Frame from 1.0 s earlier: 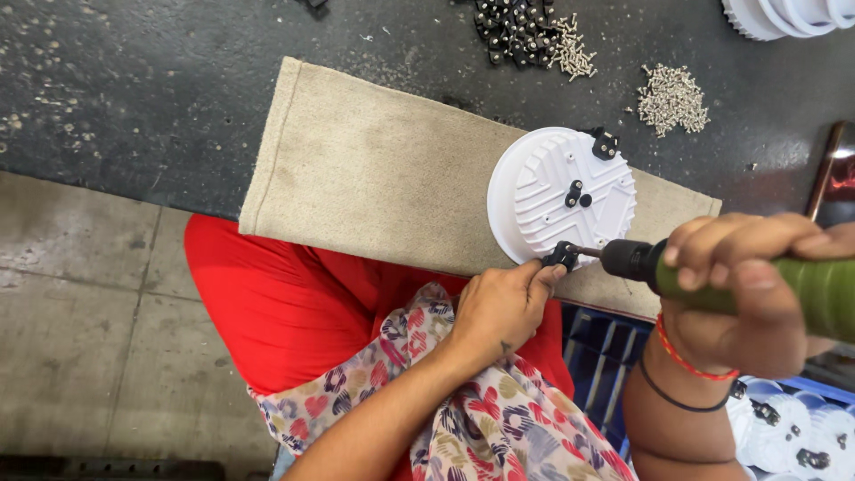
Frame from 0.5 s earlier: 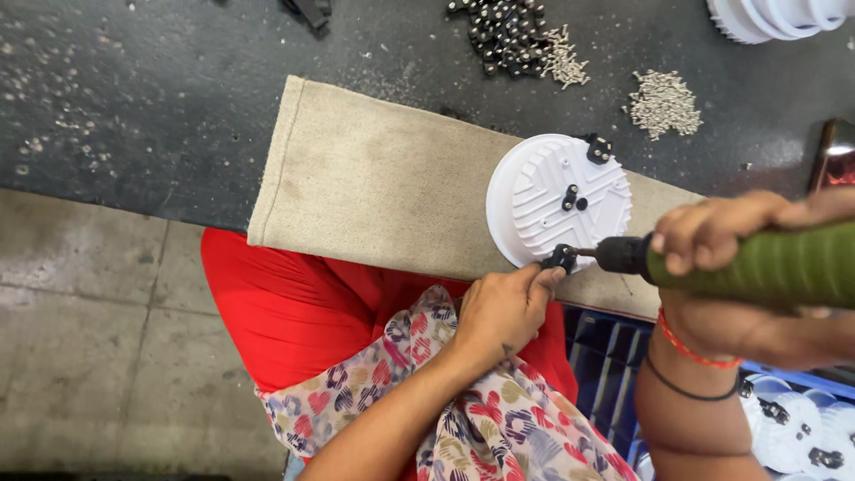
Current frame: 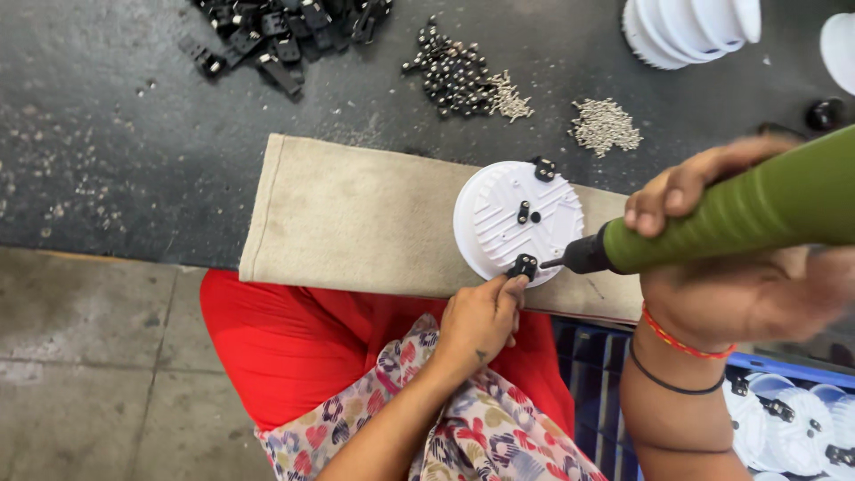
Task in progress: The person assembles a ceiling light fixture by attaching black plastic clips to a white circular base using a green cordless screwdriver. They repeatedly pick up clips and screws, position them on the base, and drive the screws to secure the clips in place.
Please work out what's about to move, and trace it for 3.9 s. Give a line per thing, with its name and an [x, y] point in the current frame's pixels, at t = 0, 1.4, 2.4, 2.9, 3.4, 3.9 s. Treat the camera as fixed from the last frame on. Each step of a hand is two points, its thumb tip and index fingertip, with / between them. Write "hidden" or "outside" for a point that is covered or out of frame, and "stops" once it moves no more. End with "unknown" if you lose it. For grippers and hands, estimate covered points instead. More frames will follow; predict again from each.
green electric screwdriver: [728, 214] [686, 241] [672, 242] [672, 244] [662, 250] [654, 253]
right hand: outside/[716, 210] [840, 310]/[739, 209] [779, 203]/[735, 200] [781, 231]/[737, 218] [774, 246]/[731, 227] [732, 283]/[704, 230]

